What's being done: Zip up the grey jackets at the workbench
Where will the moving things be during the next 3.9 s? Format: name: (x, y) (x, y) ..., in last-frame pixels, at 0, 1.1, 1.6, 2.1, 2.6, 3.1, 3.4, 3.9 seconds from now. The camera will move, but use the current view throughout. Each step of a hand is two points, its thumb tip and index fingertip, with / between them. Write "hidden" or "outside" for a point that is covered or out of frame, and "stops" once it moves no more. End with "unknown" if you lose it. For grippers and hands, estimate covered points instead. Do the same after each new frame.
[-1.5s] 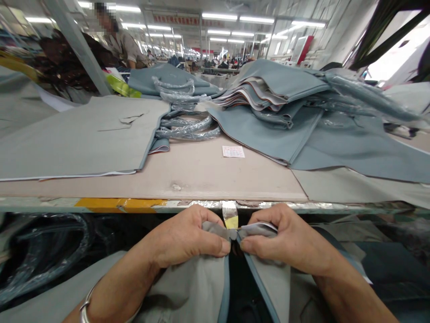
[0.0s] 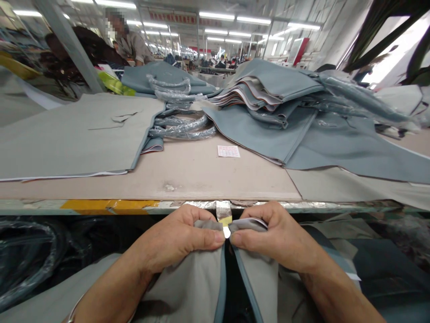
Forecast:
grey jacket with blue zipper: (207, 287) (207, 278) (207, 282) (203, 292) (205, 290) (204, 289) (206, 287) (209, 282)
left hand: (231, 239)/(222, 236) (227, 235)/(220, 242) (231, 236)/(218, 240) (227, 245)/(219, 242) (226, 247)/(219, 243) (227, 241)/(218, 242) (227, 236)/(218, 233) (228, 222)/(217, 230)
right hand: (230, 240)/(248, 245) (230, 234)/(246, 243) (230, 238)/(247, 245) (234, 245)/(250, 248) (235, 245)/(251, 249) (233, 242)/(248, 246) (233, 241)/(249, 245) (229, 231)/(248, 240)

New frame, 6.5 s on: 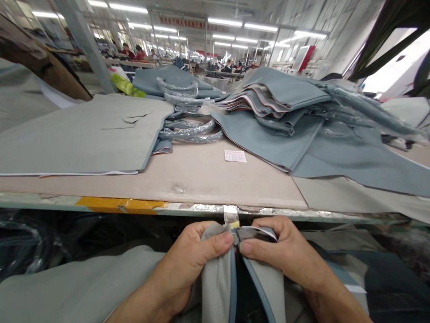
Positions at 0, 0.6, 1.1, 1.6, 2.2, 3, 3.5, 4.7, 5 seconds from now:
grey jacket with blue zipper: (219, 287) (215, 290) (217, 290) (218, 289) (219, 285) (221, 278) (221, 269) (216, 278) (217, 277)
left hand: (239, 236)/(236, 243) (237, 250)/(234, 252) (237, 250)/(228, 254) (241, 248)/(223, 255) (242, 242)/(222, 251) (240, 240)/(225, 248) (240, 238)/(222, 247) (238, 252)/(224, 250) (239, 249)/(220, 249)
right hand: (240, 251)/(259, 256) (246, 265)/(265, 262) (247, 256)/(259, 261) (245, 250)/(261, 258) (242, 252)/(259, 258) (242, 244)/(259, 255) (241, 241)/(256, 254) (247, 260)/(261, 260) (246, 260)/(263, 260)

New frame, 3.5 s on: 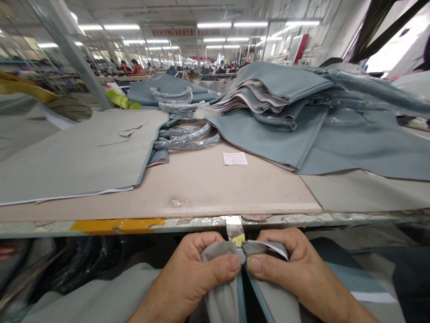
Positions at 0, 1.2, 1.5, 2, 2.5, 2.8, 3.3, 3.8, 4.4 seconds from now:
grey jacket with blue zipper: (226, 300) (220, 312) (221, 312) (224, 307) (224, 303) (224, 302) (222, 304) (221, 309) (220, 312)
left hand: (244, 260)/(226, 268) (243, 279)/(228, 273) (244, 274)/(224, 271) (247, 265)/(228, 268) (246, 259)/(229, 264) (245, 262)/(227, 265) (244, 266)/(224, 266) (244, 274)/(229, 271) (244, 279)/(231, 274)
right hand: (246, 263)/(267, 274) (255, 288)/(273, 282) (253, 288)/(276, 283) (249, 271)/(269, 280) (247, 267)/(269, 275) (247, 262)/(270, 273) (248, 274)/(270, 276) (250, 277)/(269, 282) (253, 280)/(270, 283)

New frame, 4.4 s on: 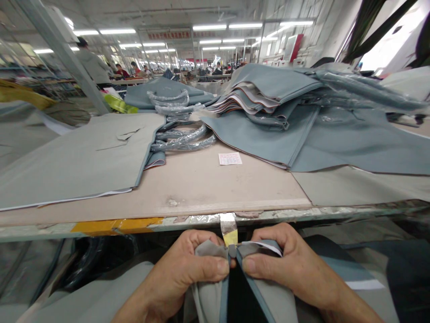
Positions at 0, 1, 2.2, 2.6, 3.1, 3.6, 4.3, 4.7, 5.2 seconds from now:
grey jacket with blue zipper: (212, 300) (217, 295) (219, 295) (217, 295) (215, 300) (212, 303) (211, 304) (213, 301) (215, 298)
left hand: (234, 269)/(224, 266) (232, 254)/(220, 264) (233, 249)/(220, 256) (232, 249)/(216, 258) (231, 261)/(215, 264) (230, 267)/(220, 267) (230, 268)/(219, 269) (231, 263)/(216, 264) (232, 256)/(215, 262)
right hand: (244, 270)/(260, 273) (238, 268)/(259, 269) (237, 261)/(262, 267) (237, 259)/(261, 265) (241, 280)/(260, 273) (242, 275)/(259, 272) (242, 270)/(262, 271) (239, 267)/(262, 270) (237, 265)/(260, 270)

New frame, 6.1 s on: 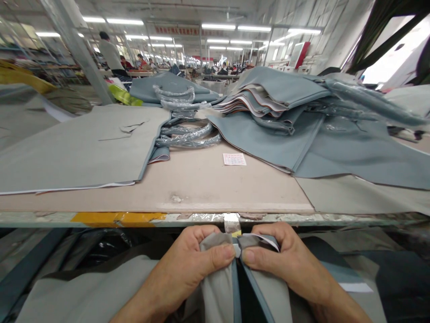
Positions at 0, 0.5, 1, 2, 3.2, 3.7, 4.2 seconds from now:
grey jacket with blue zipper: (220, 293) (224, 309) (228, 266) (228, 288) (234, 223) (218, 261) (222, 271)
left hand: (240, 249)/(224, 257) (237, 250)/(232, 262) (236, 184)/(239, 184) (206, 221)/(194, 226) (229, 116)/(226, 106) (225, 253)/(231, 235) unknown
right hand: (241, 257)/(263, 265) (243, 245)/(255, 264) (256, 182)/(256, 200) (291, 221)/(290, 224) (271, 121)/(277, 116) unknown

